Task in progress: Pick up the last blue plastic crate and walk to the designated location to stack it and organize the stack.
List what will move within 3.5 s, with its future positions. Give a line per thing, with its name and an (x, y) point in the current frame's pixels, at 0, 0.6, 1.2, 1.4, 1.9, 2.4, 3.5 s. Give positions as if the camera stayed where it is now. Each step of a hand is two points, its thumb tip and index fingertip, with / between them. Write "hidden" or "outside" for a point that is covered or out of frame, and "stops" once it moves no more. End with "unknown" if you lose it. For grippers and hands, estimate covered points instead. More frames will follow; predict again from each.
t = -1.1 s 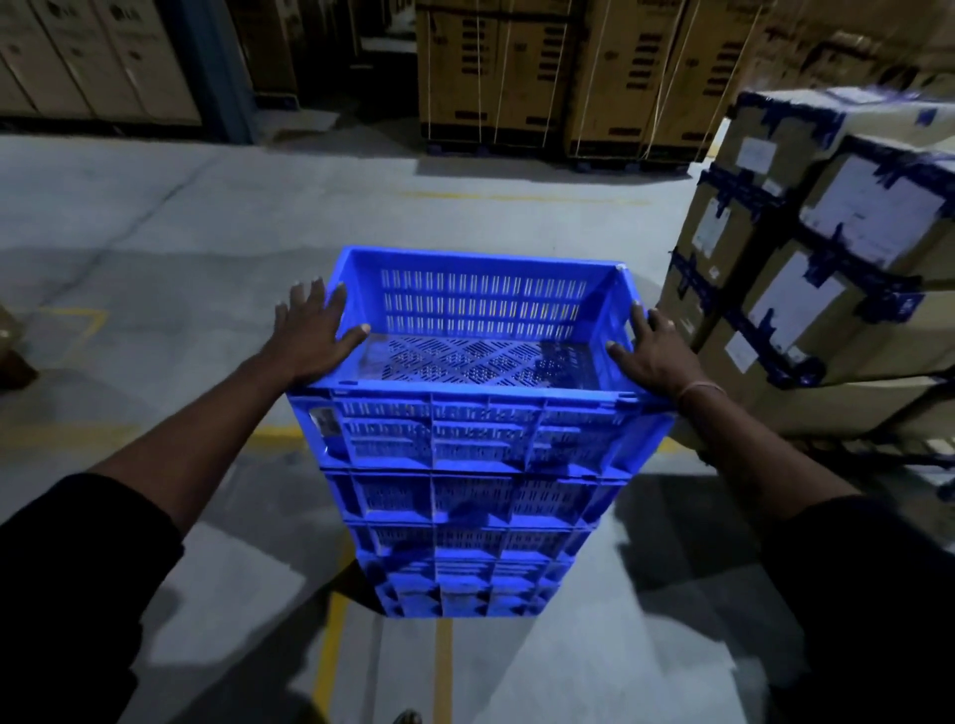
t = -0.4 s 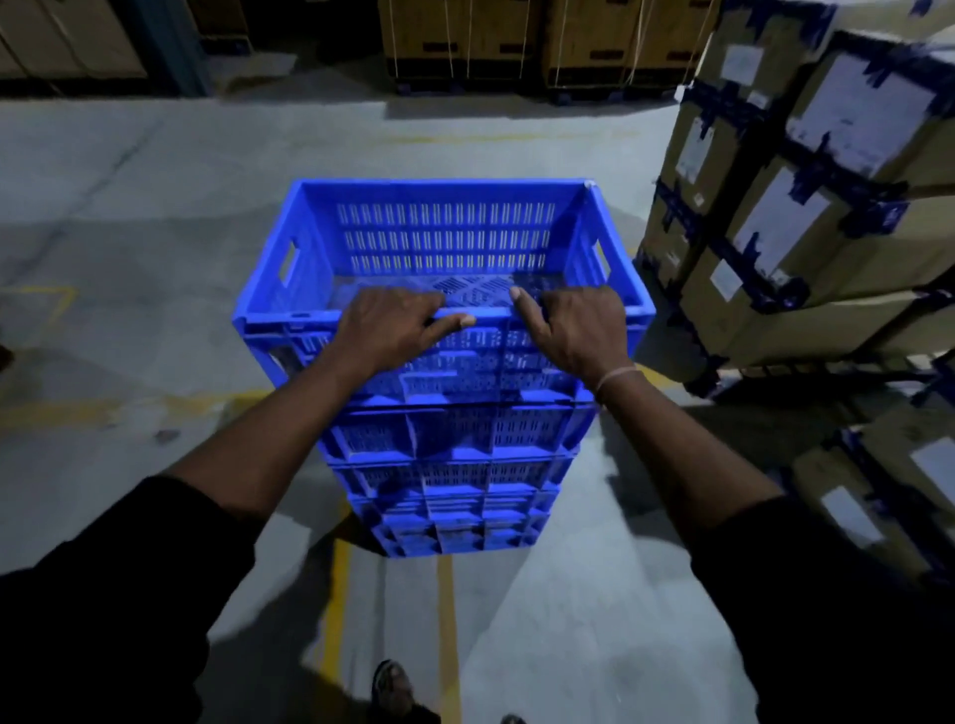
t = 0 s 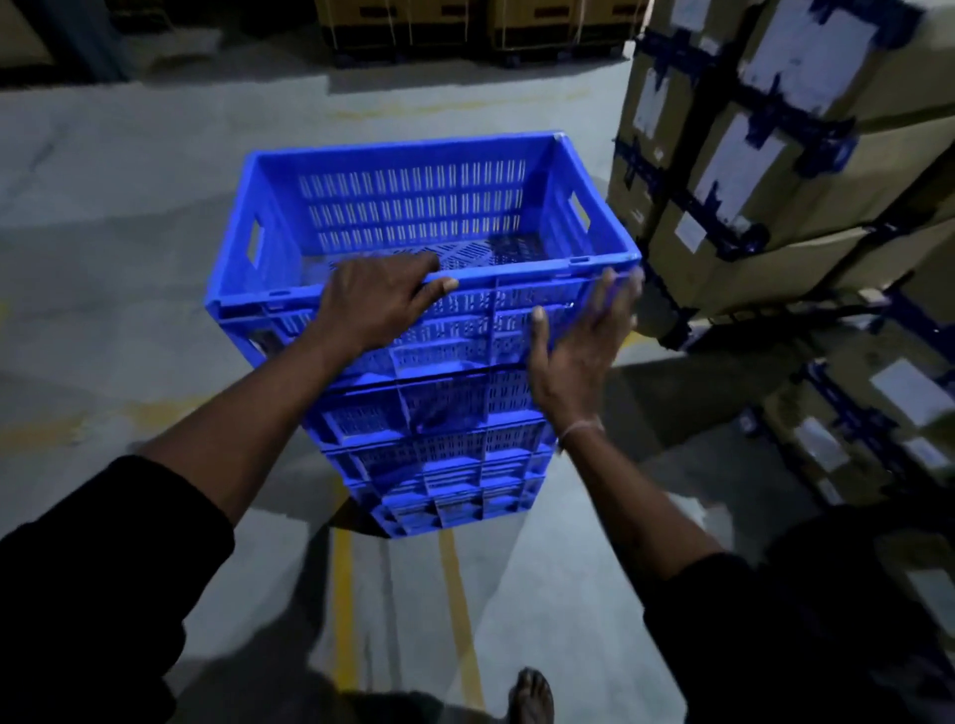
blue plastic crate: (421, 257) (419, 257) (393, 268) (405, 262) (405, 261) (394, 263) (425, 256)
left hand: (452, 283)/(423, 283) (445, 280)/(432, 268) (398, 395)/(396, 337) (353, 456)/(341, 413) (281, 384)/(283, 380) (297, 356)/(217, 306) (335, 259)/(292, 231)
right hand: (540, 303)/(598, 275) (536, 344)/(580, 338) (379, 316)/(404, 253) (311, 326)/(339, 283) (325, 321)/(350, 282) (327, 336)/(337, 263) (551, 237)/(588, 192)

